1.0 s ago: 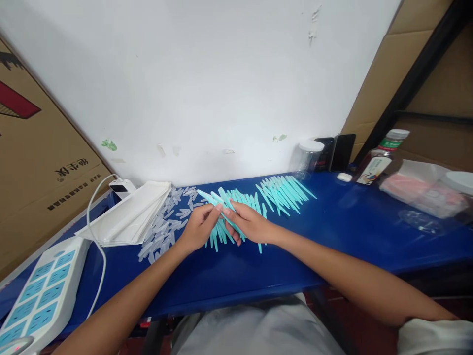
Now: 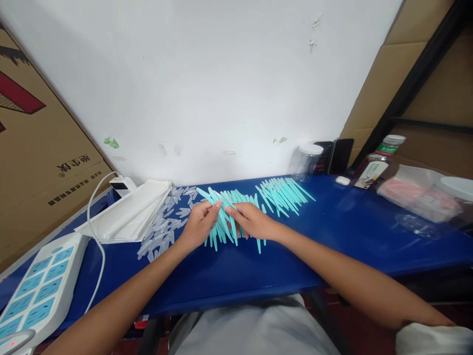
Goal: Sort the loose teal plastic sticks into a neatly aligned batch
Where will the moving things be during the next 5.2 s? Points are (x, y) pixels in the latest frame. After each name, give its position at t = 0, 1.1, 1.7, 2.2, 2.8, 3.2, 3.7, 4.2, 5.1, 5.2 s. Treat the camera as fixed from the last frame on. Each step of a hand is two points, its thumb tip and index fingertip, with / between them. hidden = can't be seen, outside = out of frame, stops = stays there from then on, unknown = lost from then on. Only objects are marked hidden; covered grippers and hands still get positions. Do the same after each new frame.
small bunch of teal plastic sticks: (216, 201) (202, 195) (205, 196) stops
left hand: (221, 203)/(213, 219) (214, 196)/(217, 201) (214, 197)/(218, 202) (214, 197)/(218, 202) (214, 198)/(218, 203) stops
right hand: (225, 211)/(234, 225) (256, 178)/(257, 188) (283, 188)/(286, 190) (280, 188)/(285, 189) (280, 188)/(286, 187) (280, 188)/(284, 187) (286, 182)/(292, 183) (278, 195)/(285, 195) (274, 195)/(281, 198) (267, 200)/(279, 204)

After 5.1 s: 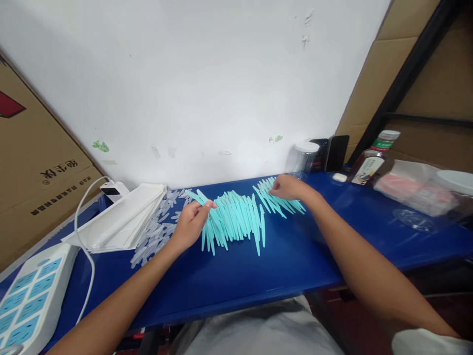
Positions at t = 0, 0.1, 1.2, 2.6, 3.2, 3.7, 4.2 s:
small bunch of teal plastic sticks: (202, 200) (202, 200) (206, 203) (196, 203) (192, 202) (200, 206) (199, 205)
single teal plastic stick: hidden hidden (275, 227) (212, 229) (212, 226) (215, 231) (211, 224)
left hand: (212, 202)/(216, 208) (212, 201)/(216, 208) (208, 198)/(216, 205) (189, 195)/(192, 197) (185, 192)/(189, 195) (195, 191)/(199, 198) (196, 193)/(199, 198)
right hand: (271, 195)/(278, 197) (264, 200)/(276, 204) (271, 222)/(277, 223) (219, 230)/(225, 246) (218, 228)/(216, 241) (215, 227)/(215, 241) (212, 225)/(211, 238)

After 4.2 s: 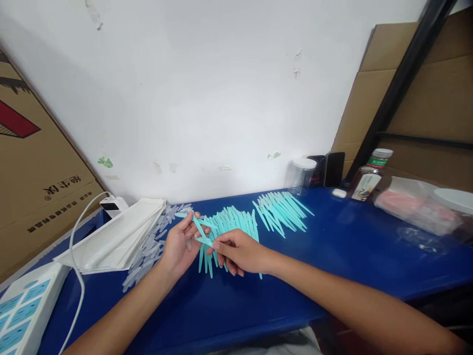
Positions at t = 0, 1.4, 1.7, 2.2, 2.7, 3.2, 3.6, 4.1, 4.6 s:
small bunch of teal plastic sticks: (198, 223) (200, 219) (201, 221) (208, 220) (212, 223) (224, 211) hidden hidden hidden
single teal plastic stick: (209, 244) (278, 189) hidden hidden hidden hidden hidden hidden hidden
left hand: (195, 210)/(198, 215) (203, 212)/(208, 221) (204, 214)/(209, 223) (216, 222)/(225, 229) (217, 222)/(214, 243) (216, 221)/(225, 229) (203, 214)/(211, 223) (202, 222)/(206, 220) (206, 226)/(207, 224)
right hand: (211, 245)/(209, 259) (279, 190)/(280, 194) (284, 197)/(286, 199) (221, 240)/(231, 244) (223, 224)/(226, 239) (232, 219)/(236, 231) (284, 202)/(287, 201) (247, 230)/(267, 235) (254, 249)/(270, 247)

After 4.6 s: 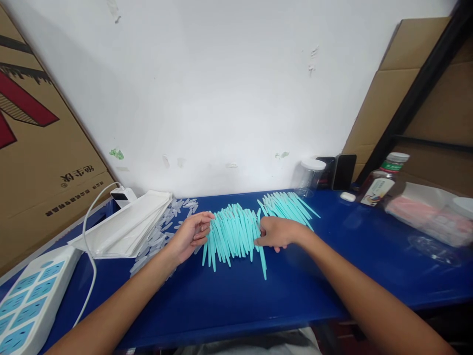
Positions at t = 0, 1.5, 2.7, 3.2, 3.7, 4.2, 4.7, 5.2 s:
few teal plastic sticks: (262, 251) (243, 199) (241, 208) (239, 212) stops
left hand: (211, 220)/(212, 218) (212, 214)/(213, 218) (216, 219)/(219, 216) (219, 224)/(214, 226) (221, 226)/(223, 232) (221, 222)/(225, 222) (215, 214)/(216, 225) (213, 214)/(218, 226)
right hand: (258, 246)/(273, 246) (247, 211)/(254, 214) (250, 216)/(252, 220) (251, 219)/(255, 223) (248, 222)/(253, 225) (243, 222)/(247, 226) (244, 210)/(252, 217) (240, 211)/(243, 216)

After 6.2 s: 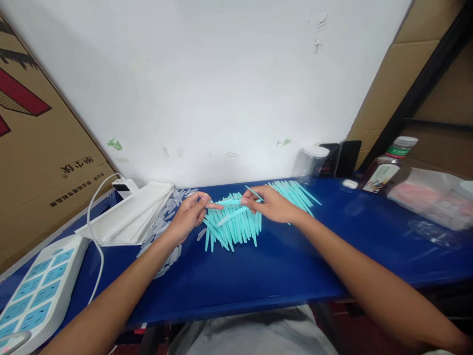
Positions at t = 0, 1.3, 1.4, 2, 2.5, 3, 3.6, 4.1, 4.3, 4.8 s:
few teal plastic sticks: (238, 204) (239, 203) (239, 203) (237, 209) (239, 207) (238, 207) (239, 207) (238, 214) (241, 238) (243, 243)
small clear plastic cap: hidden (201, 234) (201, 234) (201, 234) hidden hidden hidden (206, 204) (212, 203) (228, 216)
left hand: (211, 195)/(211, 203) (216, 202)/(217, 198) (216, 201)/(217, 197) (222, 211)/(224, 204) (210, 234)/(200, 232) (205, 244)/(197, 239) (203, 240)/(194, 236) (208, 215)/(203, 217) (210, 202)/(206, 204) (223, 215)/(219, 215)
right hand: (241, 203)/(246, 208) (243, 201)/(247, 206) (243, 201)/(247, 206) (239, 208)/(243, 212) (241, 205)/(245, 208) (241, 205)/(245, 209) (241, 205)/(245, 209) (240, 213)/(245, 217) (241, 233)/(244, 237) (240, 241)/(244, 244)

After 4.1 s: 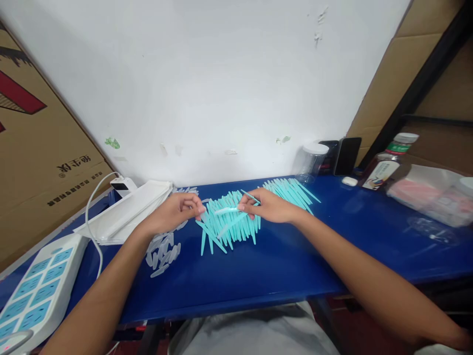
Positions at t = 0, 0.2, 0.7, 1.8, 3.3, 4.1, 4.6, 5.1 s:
few teal plastic sticks: (236, 212) (239, 236) (241, 242) (235, 245) hidden hidden hidden hidden
small clear plastic cap: (205, 202) (210, 202) (226, 214) hidden hidden hidden hidden hidden
left hand: (207, 213)/(202, 216) (209, 201)/(205, 202) (222, 213)/(218, 213) (228, 215)/(228, 214) (216, 201)/(215, 210) (214, 202)/(214, 206) (213, 205)/(218, 201) (205, 193)/(211, 197)
right hand: (238, 211)/(243, 215) (239, 231)/(243, 235) (239, 240)/(242, 242) (231, 246)/(232, 244) (284, 198)/(289, 194) (280, 194)/(282, 189) (280, 186)/(283, 185) (240, 206)/(263, 217)

